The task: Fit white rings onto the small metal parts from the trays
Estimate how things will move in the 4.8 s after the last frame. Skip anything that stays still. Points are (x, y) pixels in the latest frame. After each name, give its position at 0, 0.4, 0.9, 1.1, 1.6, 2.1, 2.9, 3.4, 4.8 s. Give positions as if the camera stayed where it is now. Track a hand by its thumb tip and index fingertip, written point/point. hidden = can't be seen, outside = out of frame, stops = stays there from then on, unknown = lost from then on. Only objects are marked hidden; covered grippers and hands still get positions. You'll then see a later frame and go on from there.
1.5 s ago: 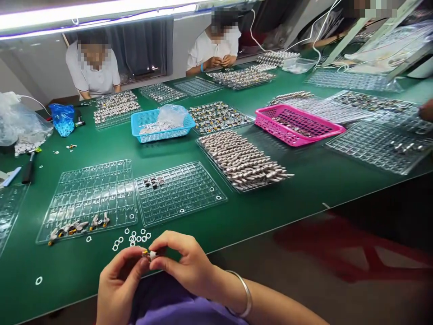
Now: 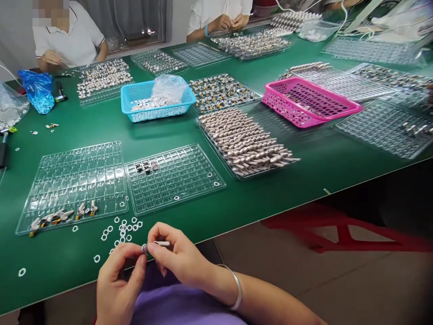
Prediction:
small metal part with white stem and orange tab: (152, 246) (153, 244) (147, 244) (147, 242) (176, 198) (173, 200) (174, 239) (169, 249) (163, 245)
small dark metal cap: hidden hidden hidden hidden hidden (145, 165) (154, 235) (153, 239) (156, 248)
left hand: (144, 257)/(146, 255) (145, 250)/(146, 252) (142, 248)/(147, 252) (143, 247)/(147, 250) (127, 203)/(123, 206) (145, 168)/(144, 171) (155, 239)/(152, 233) (154, 243)/(155, 232) (153, 253)/(157, 244)
right hand: (144, 246)/(151, 249) (145, 242)/(152, 246) (146, 239)/(151, 245) (146, 241)/(153, 245) (173, 202)/(175, 205) (169, 200)/(171, 204) (174, 242)/(173, 244) (171, 251)/(169, 254) (164, 249)/(166, 252)

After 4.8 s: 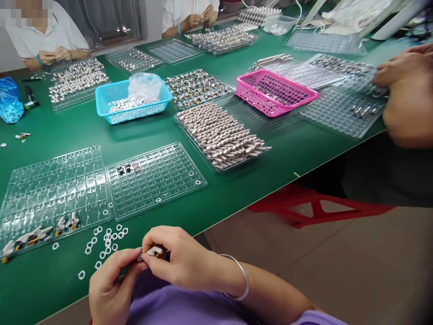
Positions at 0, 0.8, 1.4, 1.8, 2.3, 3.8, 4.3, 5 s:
small metal part with white stem and orange tab: (149, 254) (148, 254) (146, 250) (147, 251) (146, 244) (144, 253) (142, 257) (151, 264)
small dark metal cap: (140, 258) (140, 258) (138, 262) (139, 254) (140, 244) (141, 244) (139, 254) hidden
left hand: (139, 263)/(141, 254) (140, 263)/(141, 254) (137, 266)/(141, 257) (140, 261)/(143, 255) (135, 250)/(137, 244) (143, 257)/(139, 260) (144, 258)/(138, 261) (143, 264)/(148, 263)
right hand: (148, 258)/(149, 262) (146, 259)/(149, 263) (143, 261)/(142, 256) (141, 257)/(142, 260) (148, 246)/(144, 245) (146, 272)/(143, 250) (143, 276)/(142, 257) (149, 277)/(152, 264)

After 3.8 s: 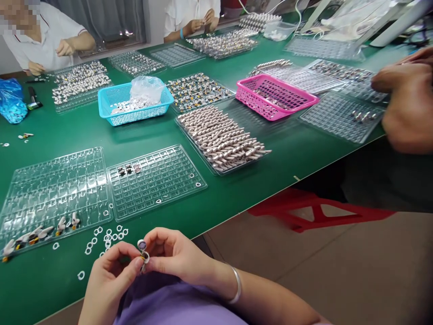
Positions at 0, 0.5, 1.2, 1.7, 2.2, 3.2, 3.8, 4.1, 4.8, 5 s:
small metal part with white stem and orange tab: (144, 254) (142, 257) (151, 265) (149, 262) (146, 262) (144, 260) (145, 266) (146, 267) stops
small dark metal cap: (141, 245) (139, 255) hidden hidden hidden hidden hidden hidden hidden hidden
left hand: (143, 258)/(139, 261) (144, 258)/(138, 261) (143, 265)/(148, 263) (141, 266)/(148, 262) (138, 268)/(145, 261) (141, 269)/(142, 261) (146, 268)/(151, 291) (145, 268)/(150, 294) (148, 273)/(149, 300) (146, 275)/(149, 298)
right hand: (146, 273)/(144, 251) (143, 276)/(143, 258) (149, 278)/(152, 265) (151, 268)/(148, 267) (152, 268)/(143, 264) (154, 268)/(143, 266) (151, 271)/(145, 269) (152, 275)/(146, 269) (155, 271)/(146, 276) (154, 273)/(146, 279)

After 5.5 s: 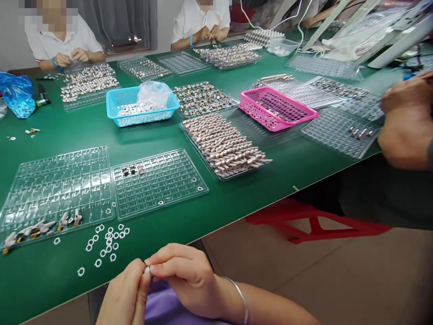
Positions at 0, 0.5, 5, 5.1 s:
small metal part with white stem and orange tab: (148, 270) (148, 266) (241, 170) (240, 170)
left hand: (148, 276)/(149, 297) (146, 268)/(146, 299) (42, 247)/(43, 244) (47, 246)/(49, 243)
right hand: (161, 268)/(150, 279) (151, 273)/(151, 270) (245, 171)/(241, 169) (249, 170)/(240, 168)

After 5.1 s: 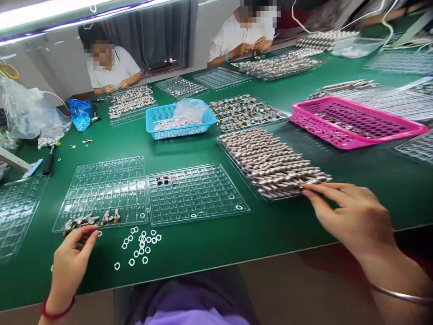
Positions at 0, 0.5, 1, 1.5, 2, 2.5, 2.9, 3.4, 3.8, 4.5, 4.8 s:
small metal part with white stem and orange tab: (298, 190) (278, 195) hidden hidden hidden hidden hidden hidden hidden hidden hidden
small metal part with white stem and orange tab: (117, 216) (126, 215) (184, 255) (187, 252) (185, 254) (193, 271) (196, 278) (199, 287) (203, 289) (209, 222) (210, 222)
left hand: (98, 230)/(97, 229) (130, 217)/(127, 219) (181, 255)/(187, 256) (182, 258)/(181, 260) (172, 259)/(181, 259) (186, 268)/(182, 269) (189, 283)/(183, 280) (192, 288)/(188, 293) (174, 280)/(192, 297) (168, 184)/(169, 186) (180, 173)/(179, 176)
right hand: (312, 191)/(298, 187) (285, 203)/(276, 197) (188, 251)/(181, 247) (180, 257)/(185, 252) (188, 257)/(185, 258) (200, 272)/(191, 273) (199, 281)/(189, 273) (200, 291)/(195, 289) (205, 294)/(199, 292) (211, 224)/(208, 225) (211, 225)/(207, 225)

